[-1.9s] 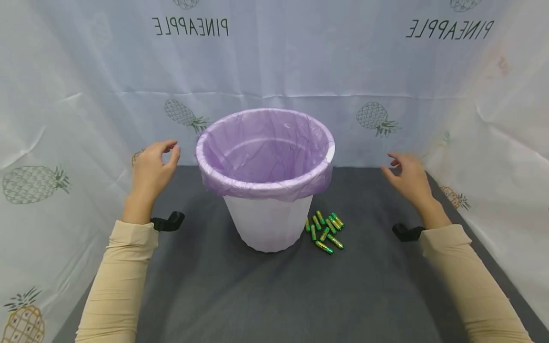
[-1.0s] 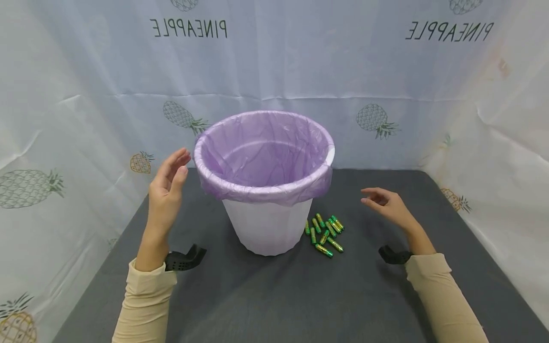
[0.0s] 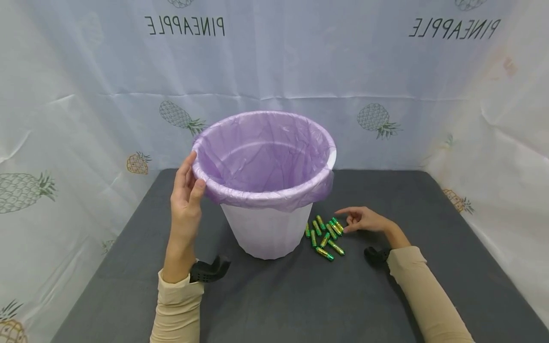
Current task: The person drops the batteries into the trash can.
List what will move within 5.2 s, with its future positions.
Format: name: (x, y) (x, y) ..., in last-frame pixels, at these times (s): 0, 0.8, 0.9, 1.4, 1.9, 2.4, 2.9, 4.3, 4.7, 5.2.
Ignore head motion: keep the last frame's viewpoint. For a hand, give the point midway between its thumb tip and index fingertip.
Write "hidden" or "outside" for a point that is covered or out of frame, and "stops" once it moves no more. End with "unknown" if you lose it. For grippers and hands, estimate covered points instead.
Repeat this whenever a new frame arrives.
green and gold battery: (338, 224) (339, 224) (340, 224) (344, 220) (345, 208) (344, 194) (346, 181) (333, 148) (322, 142) (316, 156)
right hand: (342, 225) (341, 228) (342, 227) (347, 223) (348, 212) (349, 198) (351, 184) (337, 151) (325, 144) (324, 142)

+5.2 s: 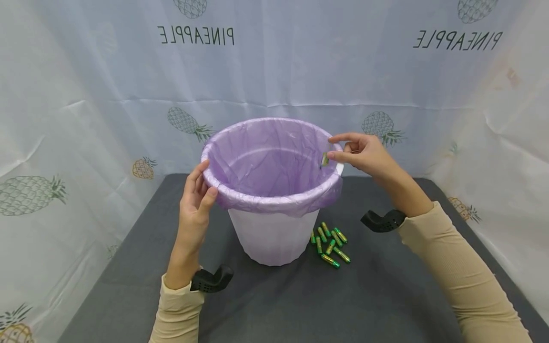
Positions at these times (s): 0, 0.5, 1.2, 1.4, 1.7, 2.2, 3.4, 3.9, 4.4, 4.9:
green and gold battery: (341, 235) (341, 235) (341, 235) (341, 235) (341, 235) (341, 235) (341, 235) (341, 233) (344, 228) (346, 216)
right hand: (331, 148) (338, 148) (356, 171) (358, 183) (354, 200) (348, 219) (341, 237) (343, 238) (346, 233) (349, 222)

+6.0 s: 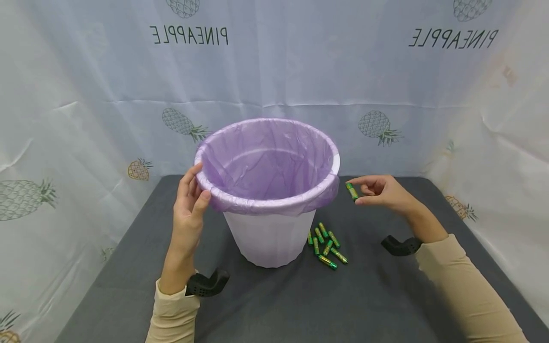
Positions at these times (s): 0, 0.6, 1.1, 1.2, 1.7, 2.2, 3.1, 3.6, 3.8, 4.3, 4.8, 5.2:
green and gold battery: (352, 191) (354, 178) (353, 162) (350, 158) (326, 146) (323, 145) hidden hidden hidden hidden hidden hidden
right hand: (355, 195) (357, 180) (354, 163) (352, 159) (327, 148) (324, 146) (330, 145) (351, 159) (353, 167) (350, 193) (345, 212) (340, 223)

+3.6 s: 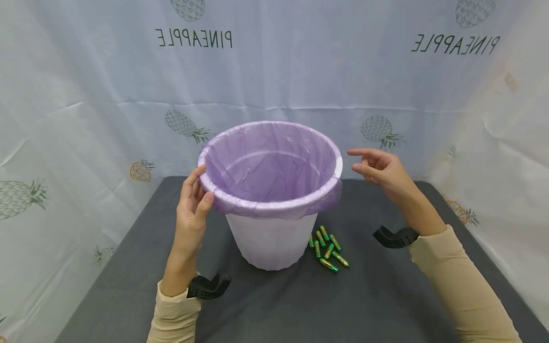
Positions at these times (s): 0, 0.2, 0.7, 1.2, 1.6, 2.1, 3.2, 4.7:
green and gold battery: (335, 242) (335, 242) (335, 242) (335, 242) (335, 242) (335, 242) (336, 242) (344, 221)
right hand: (353, 161) (355, 169) (352, 196) (347, 215) (341, 227) (337, 240) (337, 244) (346, 225)

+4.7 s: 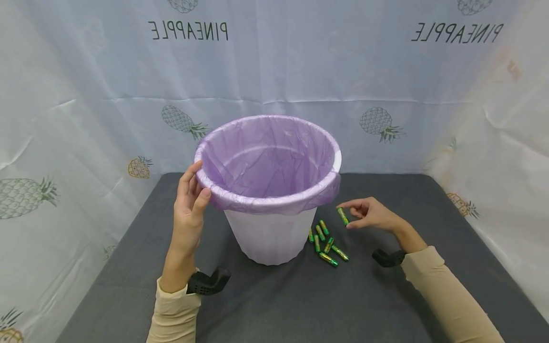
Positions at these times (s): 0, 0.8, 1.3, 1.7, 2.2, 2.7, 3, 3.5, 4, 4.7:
green and gold battery: (343, 216) (346, 201) (349, 192) (352, 181) (352, 167) (346, 153) (340, 147) (331, 142) (326, 142) hidden
right hand: (345, 219) (347, 203) (351, 195) (353, 183) (354, 169) (348, 155) (340, 149) (332, 143) stops

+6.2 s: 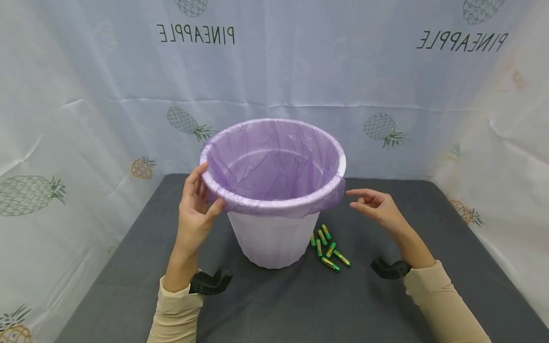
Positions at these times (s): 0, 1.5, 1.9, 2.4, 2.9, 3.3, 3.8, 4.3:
green and gold battery: (326, 232) (326, 232) (326, 232) (326, 232) (327, 231) (327, 230) (329, 228) (332, 219)
left hand: (213, 181) (199, 179) unknown
right hand: (352, 201) (335, 228) (331, 230) (329, 233) (328, 233) (328, 233) (331, 230) (334, 223)

